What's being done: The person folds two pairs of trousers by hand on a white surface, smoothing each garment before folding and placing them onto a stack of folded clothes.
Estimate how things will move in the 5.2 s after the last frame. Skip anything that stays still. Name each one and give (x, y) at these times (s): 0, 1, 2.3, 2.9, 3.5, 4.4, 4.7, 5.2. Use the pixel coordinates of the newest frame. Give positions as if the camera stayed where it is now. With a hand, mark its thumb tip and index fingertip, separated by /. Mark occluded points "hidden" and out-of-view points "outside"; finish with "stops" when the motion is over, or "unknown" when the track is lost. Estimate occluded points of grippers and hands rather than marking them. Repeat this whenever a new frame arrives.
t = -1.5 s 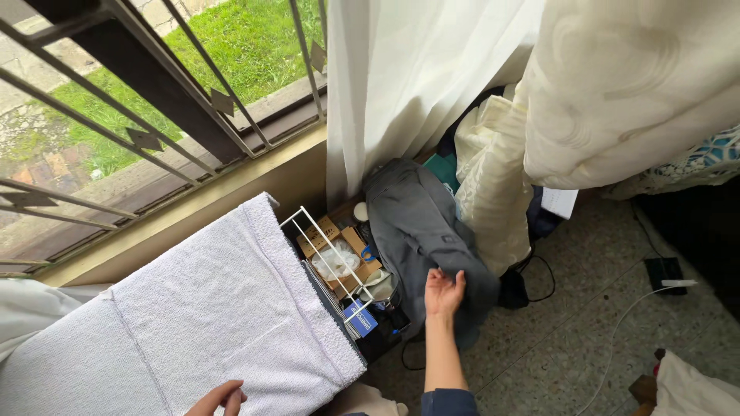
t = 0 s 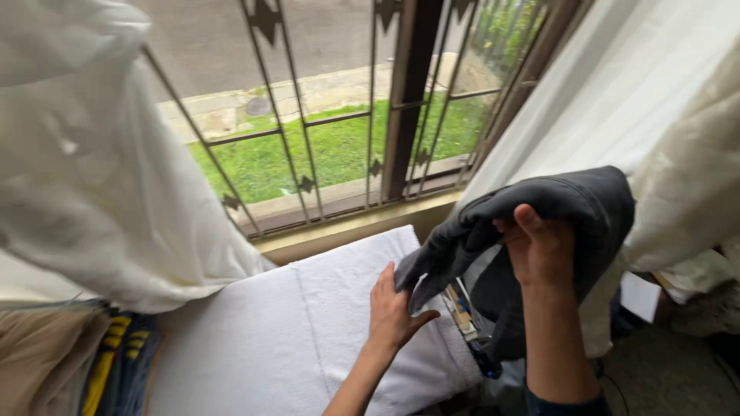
dark grey cargo trousers: (543, 199) (402, 247) (376, 293) (377, 295) (371, 302) (378, 269) (367, 246) (357, 282)
left hand: (432, 312)/(410, 273) (268, 302)/(277, 298) (268, 369)/(263, 346) (252, 378)/(234, 392) (258, 379)/(252, 382) (218, 312)/(219, 305) (203, 277)/(210, 279) (220, 340)/(211, 349)
right hand: (516, 207)/(520, 202) (456, 204)/(456, 208) (442, 293)/(443, 284) (447, 268)/(452, 280) (454, 269)/(457, 267) (502, 210)/(502, 218) (493, 195)/(495, 203) (475, 259)/(476, 263)

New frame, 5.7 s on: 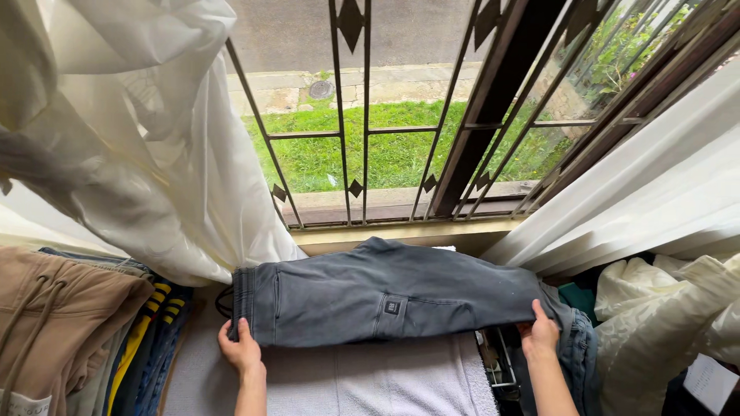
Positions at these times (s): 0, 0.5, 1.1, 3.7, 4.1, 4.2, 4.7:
left hand: (243, 316)/(234, 318) (248, 326)/(235, 336) (246, 342)/(244, 350) unknown
right hand: (530, 296)/(531, 298) (516, 322)/(506, 329) (530, 315)/(522, 314) (609, 280)/(618, 275) (603, 277)/(612, 270) (599, 276)/(608, 268) (591, 271)/(599, 262)

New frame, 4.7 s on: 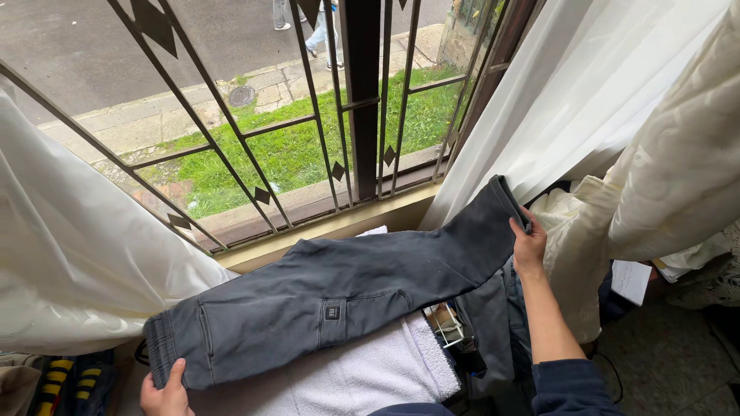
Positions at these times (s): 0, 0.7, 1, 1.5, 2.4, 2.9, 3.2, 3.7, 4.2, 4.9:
dark grey cargo trousers: (343, 287) (316, 307) (310, 312) (306, 311) (305, 311) (301, 316) (301, 315) (303, 315) (301, 316) (308, 313)
left hand: (186, 354)/(168, 361) (181, 385)/(158, 403) (185, 387)/(162, 402) (189, 369)/(153, 384) (188, 345)/(168, 362) (175, 368)/(148, 391) (179, 377)/(137, 382) (243, 361)/(226, 351) (356, 297)/(355, 278) (390, 293)/(372, 265)
right hand: (508, 216)/(513, 205) (448, 250)/(439, 231) (403, 278)/(385, 267) (368, 304)/(375, 281) (377, 286)/(381, 277) (363, 281)/(366, 274) (371, 276)/(375, 252) (371, 277)/(383, 249) (383, 266)/(387, 246) (385, 268)/(396, 242)

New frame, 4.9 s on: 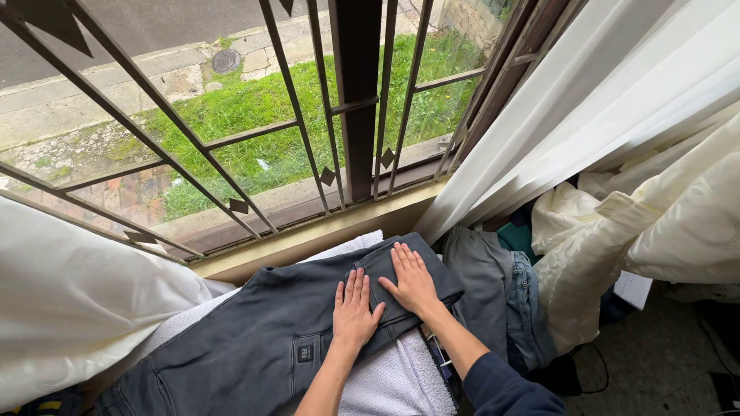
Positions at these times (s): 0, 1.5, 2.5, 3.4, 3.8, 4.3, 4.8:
dark grey cargo trousers: (296, 326) (297, 322) (296, 326) (306, 315) (318, 313) (349, 297) (352, 294)
left hand: (384, 301)/(366, 272) (382, 301)/(365, 272) (382, 301)/(365, 275) (307, 340)/(285, 315) (186, 381)/(143, 401) (210, 345)/(198, 355) (213, 341)/(183, 343)
right hand: (379, 276)/(392, 246) (423, 223)/(421, 231) (428, 251)/(432, 263) (457, 226)/(460, 244) (473, 222)/(473, 238) (505, 212)/(509, 228) (498, 207)/(505, 219)

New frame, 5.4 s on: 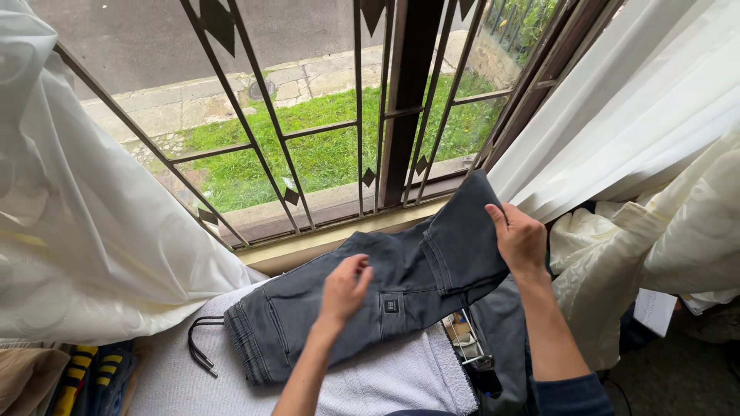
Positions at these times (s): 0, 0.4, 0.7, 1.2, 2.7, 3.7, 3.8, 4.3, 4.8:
dark grey cargo trousers: (382, 289) (368, 289) (364, 291) (345, 297) (325, 307) (322, 311) (319, 311) (313, 316) (319, 311)
left hand: (370, 266)/(368, 256) (469, 251)/(455, 231) (447, 249)/(443, 227) (410, 235)/(419, 239) (271, 320)/(281, 320) (249, 312)/(255, 322) (245, 314)/(251, 323) (241, 323)/(241, 335) (311, 320)/(310, 304)
right hand: (486, 208)/(492, 214) (456, 230)/(466, 228) (453, 259)/(453, 231) (430, 274)/(427, 256) (381, 298)/(384, 275) (378, 310)/(381, 284) (377, 312)/(380, 285) (372, 324)/(375, 293) (354, 320)/(355, 293)

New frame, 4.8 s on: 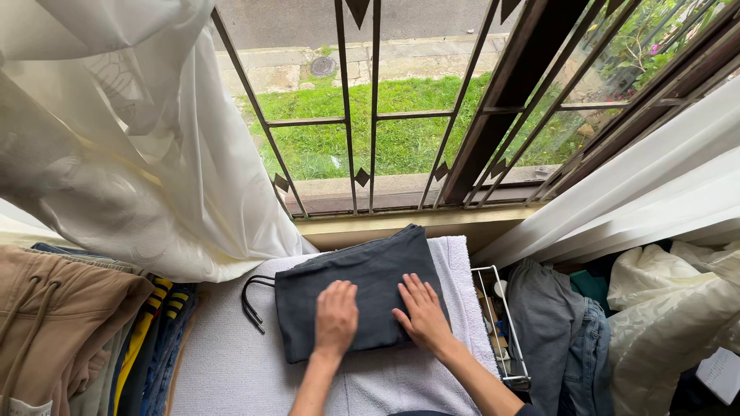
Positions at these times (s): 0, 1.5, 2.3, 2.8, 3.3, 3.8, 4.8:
dark grey cargo trousers: (361, 291) (359, 297) (359, 299) (356, 295) (359, 295) (379, 288) (426, 287)
left hand: (352, 298)/(354, 283) (333, 286)/(306, 265) (327, 303)/(306, 278) (333, 314)/(313, 293) (302, 302)/(280, 307) (320, 295)/(301, 291) (384, 292)/(380, 272)
right hand: (393, 308)/(398, 282) (384, 266)/(395, 242) (421, 276)/(435, 263) (416, 292)/(430, 274) (419, 284)/(430, 290) (440, 279)/(451, 282) (373, 283)/(376, 273)

